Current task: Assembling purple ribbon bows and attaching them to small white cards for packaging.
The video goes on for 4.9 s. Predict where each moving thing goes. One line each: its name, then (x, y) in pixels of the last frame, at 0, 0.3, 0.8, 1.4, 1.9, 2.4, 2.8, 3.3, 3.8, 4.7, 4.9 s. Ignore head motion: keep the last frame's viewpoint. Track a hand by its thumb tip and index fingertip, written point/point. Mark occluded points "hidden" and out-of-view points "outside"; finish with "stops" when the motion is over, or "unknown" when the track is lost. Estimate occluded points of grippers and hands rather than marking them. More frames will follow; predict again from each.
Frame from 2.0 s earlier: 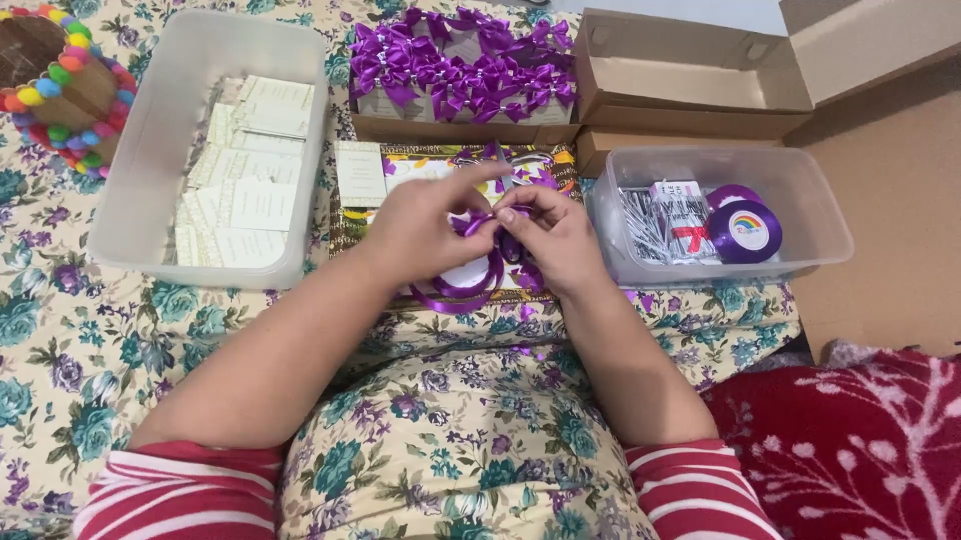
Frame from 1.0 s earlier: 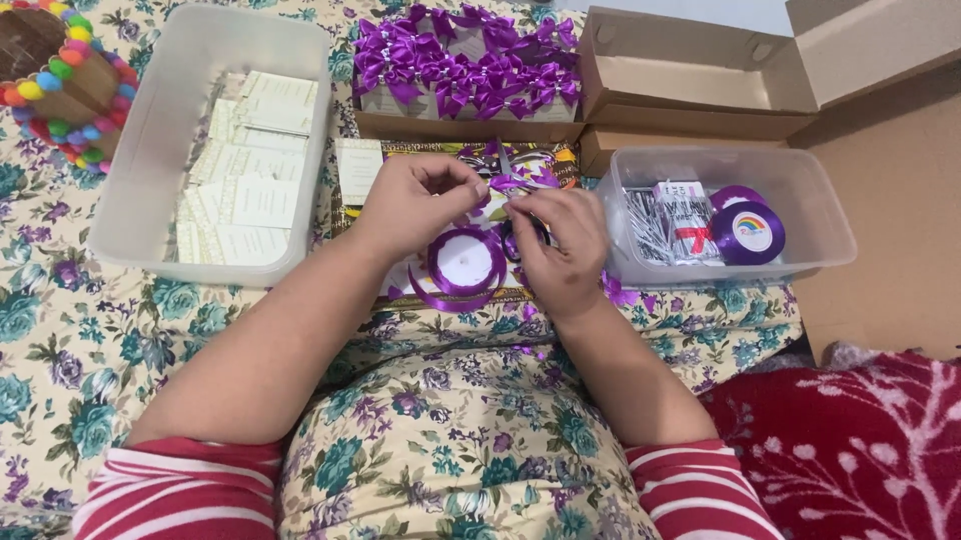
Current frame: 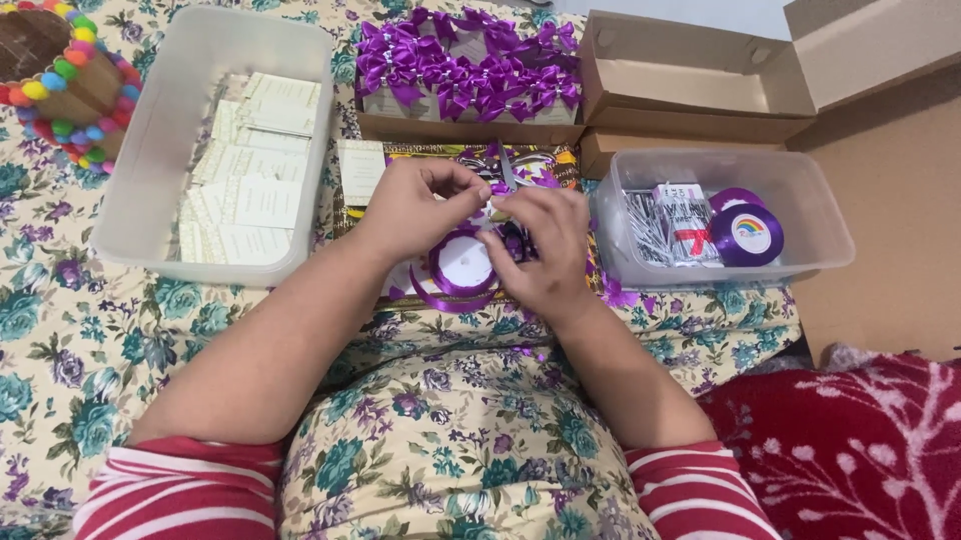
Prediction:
purple ribbon bow: (497, 195) (497, 198) (498, 213) (493, 215) (495, 220) (511, 241) (514, 244) (513, 222) (494, 210) (512, 217) (503, 215)
left hand: (477, 200)/(483, 199) (477, 204)/(486, 204) (484, 224)/(489, 215) (478, 208)/(486, 209) (487, 221)/(496, 215) (488, 243)/(500, 232) (486, 245)/(494, 237) (493, 212)/(502, 205) (489, 207)/(489, 199) (486, 225)/(492, 215) (488, 219)/(493, 217)
right hand: (483, 226)/(493, 204) (497, 215)/(495, 212) (497, 213)/(498, 212) (493, 226)/(496, 222) (495, 225)/(497, 221) (508, 218)/(513, 210) (523, 208)/(517, 195) (505, 214)/(504, 212) (537, 214)/(509, 207) (524, 211)/(518, 205) (509, 217)/(512, 203)

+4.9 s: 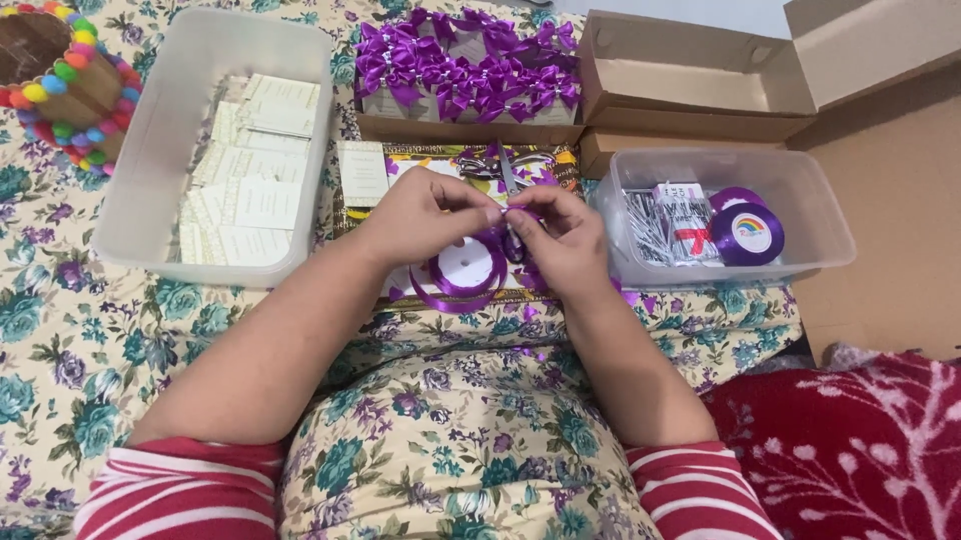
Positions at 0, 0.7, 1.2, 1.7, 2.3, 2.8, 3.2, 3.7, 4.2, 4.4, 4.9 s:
left hand: (488, 219)/(493, 218) (482, 210)/(490, 211) (486, 219)/(492, 208) (482, 216)/(489, 187) (484, 214)/(494, 186) (492, 227)/(499, 186) (491, 217)/(497, 179) (493, 213)/(499, 177) (480, 198)/(488, 153) (485, 214)/(491, 153) (484, 224)/(501, 176)
right hand: (509, 218)/(512, 204) (495, 237)/(508, 198) (500, 233)/(521, 199) (526, 210)/(529, 215) (510, 208)/(520, 197) (506, 212)/(521, 197) (500, 224)/(515, 194) (492, 237)/(510, 196) (496, 230)/(521, 183) (491, 233)/(520, 185) (485, 251)/(512, 189)

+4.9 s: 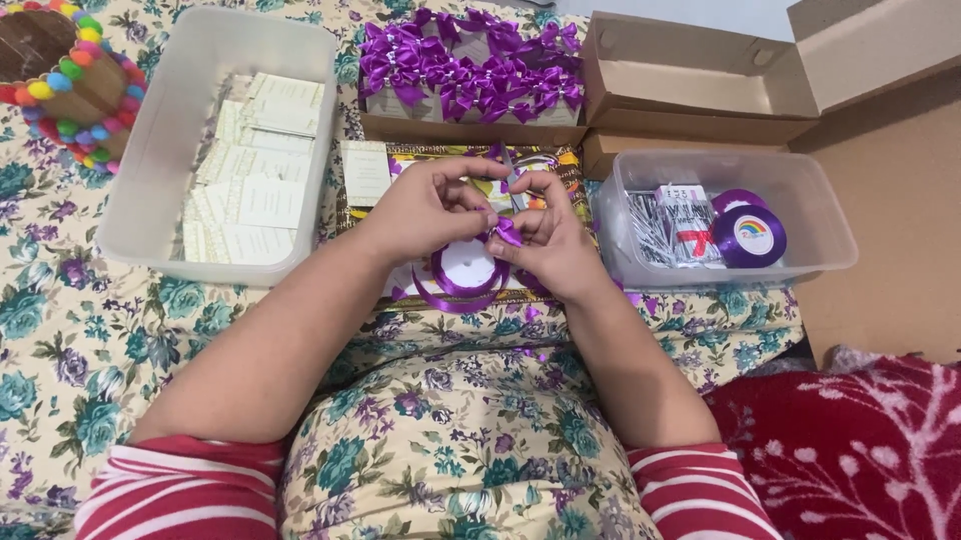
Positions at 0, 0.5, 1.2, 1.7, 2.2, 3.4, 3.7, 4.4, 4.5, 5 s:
purple ribbon bow: (505, 228) (512, 220) (512, 210) (512, 208) (508, 219) (507, 227) (504, 214) (513, 209) stops
left hand: (487, 222)/(505, 174) (493, 218)/(496, 165) (490, 232)/(502, 171) (490, 221)/(502, 161) (481, 227)/(494, 175) (487, 231)/(497, 181) (475, 198)/(493, 158) (486, 233)/(499, 170) (484, 218)/(500, 161) (490, 220)/(496, 159)
right hand: (488, 250)/(515, 188) (493, 237)/(524, 186) (512, 224)/(550, 156) (502, 231)/(536, 159) (508, 234)/(523, 184) (505, 254)/(516, 185) (501, 237)/(528, 174) (508, 218)/(536, 178) (511, 215)/(539, 178) (504, 222)/(532, 180)

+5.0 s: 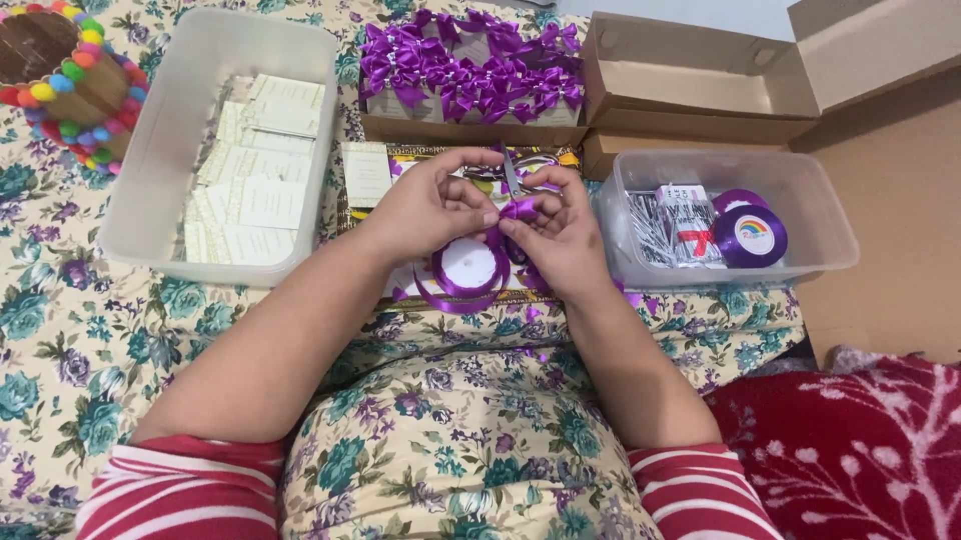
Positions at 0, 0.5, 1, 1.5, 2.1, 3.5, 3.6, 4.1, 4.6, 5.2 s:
purple ribbon bow: (514, 212) (518, 219) (515, 233) (516, 232) (510, 238) (495, 229) (495, 229) (499, 224) stops
left hand: (490, 221)/(496, 160) (489, 227)/(496, 154) (495, 221)/(504, 139) (495, 226)/(506, 154) (494, 238)/(507, 227) (492, 210)/(494, 208) stops
right hand: (505, 223)/(532, 181) (503, 230)/(528, 183) (497, 246)/(520, 196) (499, 243)/(523, 194) (492, 253)/(523, 194) (502, 231)/(512, 218) (502, 231)/(510, 218) (502, 229)/(513, 218) (507, 220)/(512, 213) (515, 215)/(520, 203)

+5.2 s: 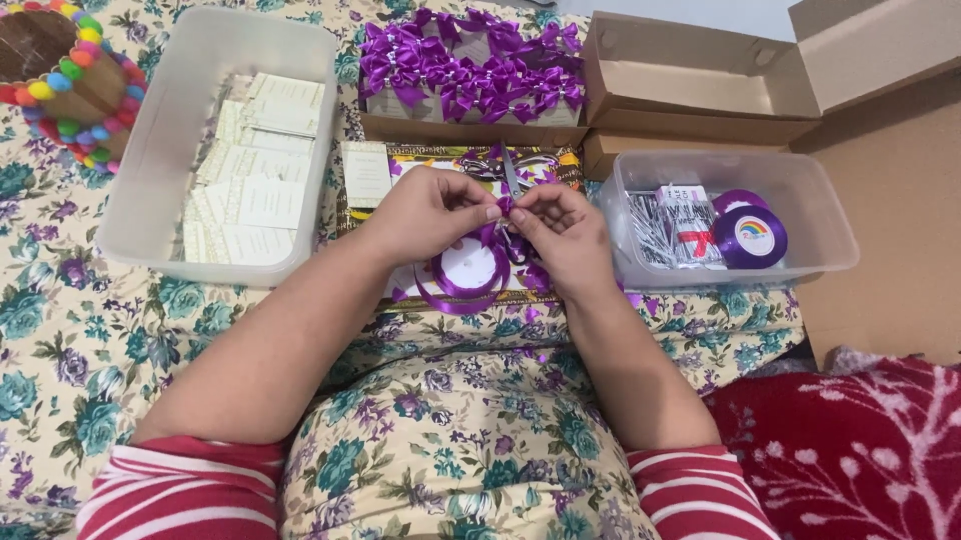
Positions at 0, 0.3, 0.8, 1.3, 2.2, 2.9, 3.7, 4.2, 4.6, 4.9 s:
small white card: (366, 172) (366, 172) (366, 172) (366, 172) (366, 172) (366, 172) (366, 172) (420, 176) (464, 179) (463, 188)
metal hole punch: (527, 171) (527, 171) (527, 171) (527, 171) (527, 171) (527, 171) (527, 171) (527, 171) (512, 184) (514, 196)
black-handled scissors: (514, 187) (514, 187) (514, 187) (514, 187) (514, 187) (514, 187) (514, 187) (521, 205) (512, 219) (503, 244)
left hand: (488, 215)/(493, 211) (485, 210)/(489, 206) (489, 215)/(495, 209) (482, 184)/(497, 199) (480, 193)/(494, 205) (482, 178)/(487, 178) (436, 214)/(448, 182) (448, 183)/(458, 172) (462, 157)/(471, 152) (444, 187)/(472, 156)
right hand: (515, 214)/(520, 202) (506, 223)/(507, 215) (492, 243)/(502, 232) (496, 234)/(506, 231) (505, 219)/(509, 225) (499, 222)/(520, 248) (526, 211)/(530, 210) (537, 221)/(527, 188) (531, 224)/(528, 195) (518, 226)/(543, 190)

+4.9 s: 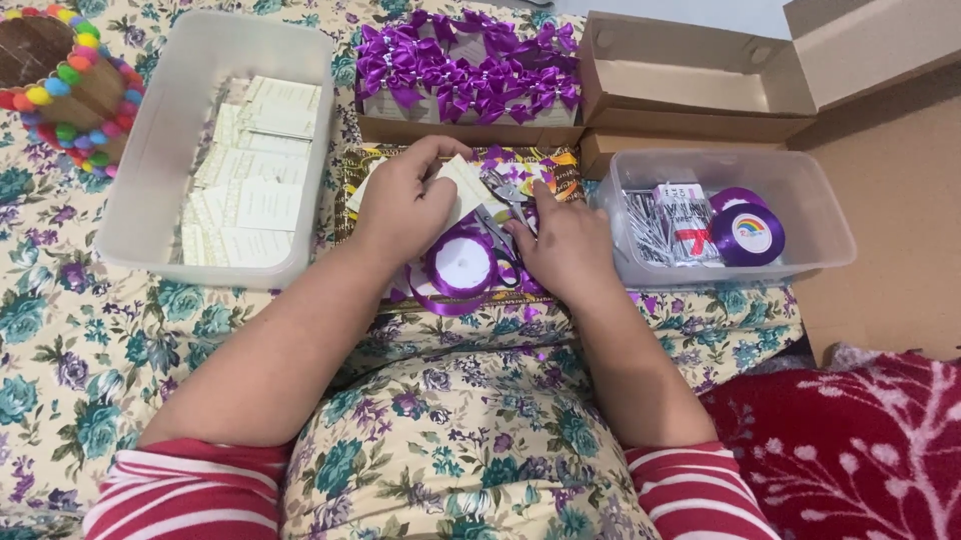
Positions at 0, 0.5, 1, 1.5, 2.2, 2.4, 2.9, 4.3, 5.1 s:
purple ribbon bow: (491, 213) (491, 213) (491, 213) (491, 213) (491, 213) (491, 213) (491, 213) (491, 213) (456, 200)
small white card: (458, 189) (472, 178) (474, 178) (468, 177) (470, 181) (471, 181) (472, 183) (456, 161) (437, 144)
metal hole punch: (509, 197) (523, 187) (530, 192) (530, 197) (529, 207) (530, 207) (530, 207) (537, 183) (498, 168)
left hand: (440, 188)/(467, 157) (460, 179)/(477, 161) (467, 177)/(476, 158) (465, 174)/(473, 151) (472, 177)/(479, 154) (472, 178)/(479, 155) (472, 177)/(479, 155) (451, 158)/(460, 128) (425, 142)/(431, 120)
right hand: (515, 227)/(539, 191) (533, 208)/(548, 198) (523, 205)/(521, 215) (523, 217)/(518, 225) (517, 226)/(521, 224) (518, 224)/(523, 226) (515, 225)/(525, 230) (548, 212)/(553, 179) (485, 219)/(449, 222)

